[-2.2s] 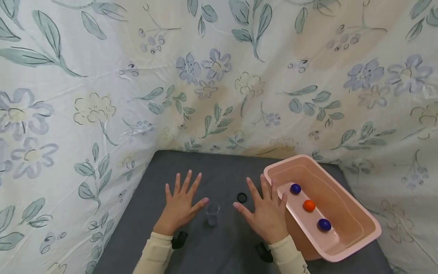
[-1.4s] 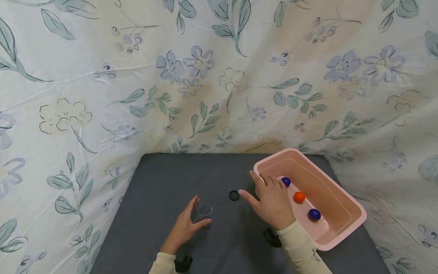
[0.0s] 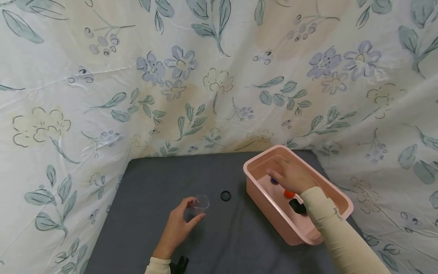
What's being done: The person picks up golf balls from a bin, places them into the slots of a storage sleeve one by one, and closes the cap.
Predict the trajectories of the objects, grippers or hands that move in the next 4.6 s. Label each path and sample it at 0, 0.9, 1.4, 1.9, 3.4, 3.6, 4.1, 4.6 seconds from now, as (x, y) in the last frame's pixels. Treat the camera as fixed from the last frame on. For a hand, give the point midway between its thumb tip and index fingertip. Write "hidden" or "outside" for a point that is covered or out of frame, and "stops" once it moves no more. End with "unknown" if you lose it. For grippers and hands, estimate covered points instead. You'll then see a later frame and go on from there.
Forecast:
blue golf ball: (274, 180) hidden hidden (272, 178) (240, 180) (233, 184) (214, 192) (210, 197)
right hand: (272, 165) (273, 175) unknown

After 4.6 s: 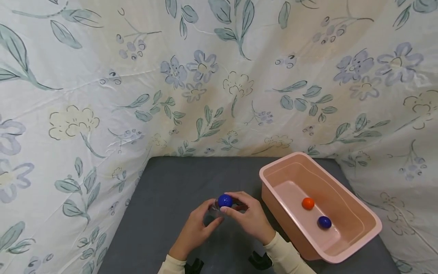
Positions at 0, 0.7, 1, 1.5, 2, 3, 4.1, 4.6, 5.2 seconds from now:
blue golf ball: (225, 202) (213, 214) (212, 214) (209, 216) stops
orange golf ball: (308, 203) (308, 203) (308, 203) (308, 203) (308, 203) (308, 203) hidden (301, 195) (295, 182)
right hand: (224, 202) (230, 191) (240, 185) (262, 176) (279, 168) (297, 189) (306, 202) (306, 200) (294, 188)

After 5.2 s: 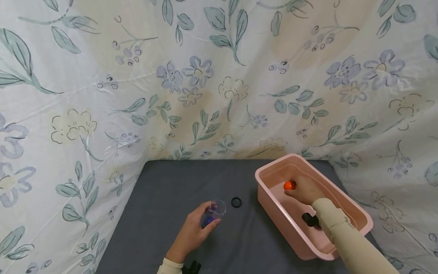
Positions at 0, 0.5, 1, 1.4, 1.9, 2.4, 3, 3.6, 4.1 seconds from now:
orange golf ball: (289, 186) (280, 181) (267, 186) (254, 196) (237, 203) (229, 207) (219, 218) stops
right hand: (289, 190) (277, 184) (263, 188) (250, 194) (231, 200) (223, 203) (221, 202) (251, 179) (276, 173)

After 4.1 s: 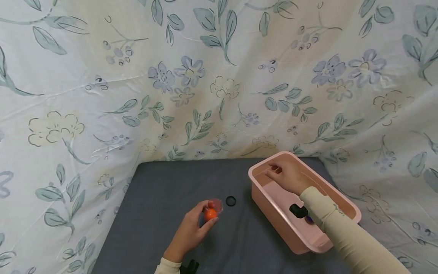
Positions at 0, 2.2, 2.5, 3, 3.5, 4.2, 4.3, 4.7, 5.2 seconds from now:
blue golf ball: (309, 219) (292, 194) (287, 186) (275, 177) (259, 177) (225, 196) (223, 198) (218, 201) (212, 206)
right hand: (268, 170) (292, 198) (285, 190) (273, 181) (256, 182) (223, 197) (221, 200) (216, 204) (215, 201)

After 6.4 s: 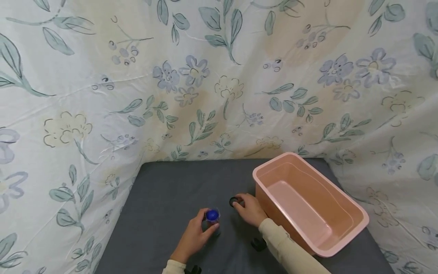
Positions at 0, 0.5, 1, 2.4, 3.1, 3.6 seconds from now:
black round cap: (234, 202) (233, 201) (233, 200) (222, 203) (210, 212) (207, 211)
left hand: (218, 219) (217, 220) (212, 217) (205, 208) (207, 209) (209, 210)
right hand: (236, 201) (234, 199) (233, 201) (220, 204) (213, 215) (209, 215)

